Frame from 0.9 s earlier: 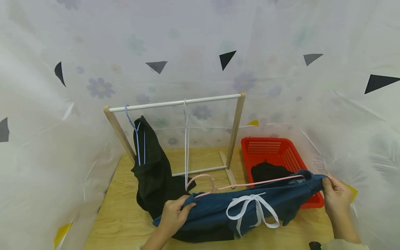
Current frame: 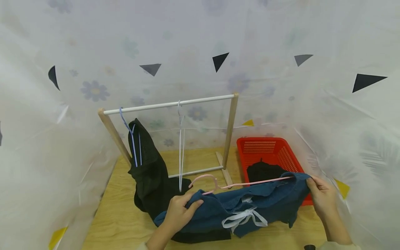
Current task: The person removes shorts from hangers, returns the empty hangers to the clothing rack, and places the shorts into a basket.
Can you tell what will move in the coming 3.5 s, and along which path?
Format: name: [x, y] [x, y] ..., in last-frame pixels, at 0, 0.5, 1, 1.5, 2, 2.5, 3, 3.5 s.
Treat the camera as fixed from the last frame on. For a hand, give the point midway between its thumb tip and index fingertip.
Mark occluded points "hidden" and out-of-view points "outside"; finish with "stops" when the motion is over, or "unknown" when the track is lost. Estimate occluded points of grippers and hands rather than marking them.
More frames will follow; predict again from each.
blue shorts with white drawstring: [241, 207] [243, 205] [237, 210] [226, 216] [225, 219] [224, 220] [223, 223] [224, 223]
pink hanger: [233, 185] [224, 189] [225, 181] [230, 179] [239, 188] [245, 193] [262, 189] [277, 183]
left hand: [204, 199] [206, 197] [198, 194] [206, 190] [213, 195] [210, 186] [205, 186] [200, 189]
right hand: [307, 178] [308, 174] [292, 185] [278, 199] [295, 171] [301, 190] [347, 194] [380, 195]

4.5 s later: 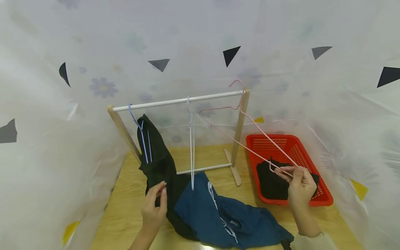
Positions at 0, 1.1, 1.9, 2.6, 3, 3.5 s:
blue shorts with white drawstring: [224, 219] [224, 219] [222, 218] [223, 212] [234, 211] [267, 193]
pink hanger: [245, 130] [227, 135] [228, 130] stops
left hand: [167, 186] [134, 145] [134, 146] [128, 147] [134, 143] [189, 162]
right hand: [293, 167] [267, 175] [227, 218] [242, 211] [253, 201] [297, 192]

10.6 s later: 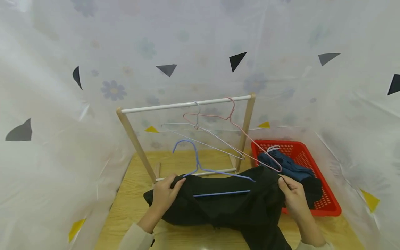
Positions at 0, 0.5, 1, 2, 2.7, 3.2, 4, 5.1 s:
black shorts: [225, 207] [225, 206] [218, 216] [213, 218] [209, 219] [194, 216] [194, 216] [193, 212]
blue hanger: [206, 181] [202, 178] [209, 177] [225, 189] [234, 165] [197, 143] [177, 139] [174, 142]
left hand: [183, 181] [174, 182] [182, 184] [175, 173] [174, 188] [148, 168] [142, 147] [141, 149]
right hand: [277, 179] [278, 184] [260, 195] [285, 199] [297, 193] [249, 172] [212, 165] [202, 207]

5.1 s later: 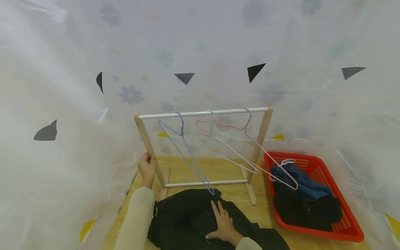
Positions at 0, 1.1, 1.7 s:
right hand: [211, 217] [226, 230] unknown

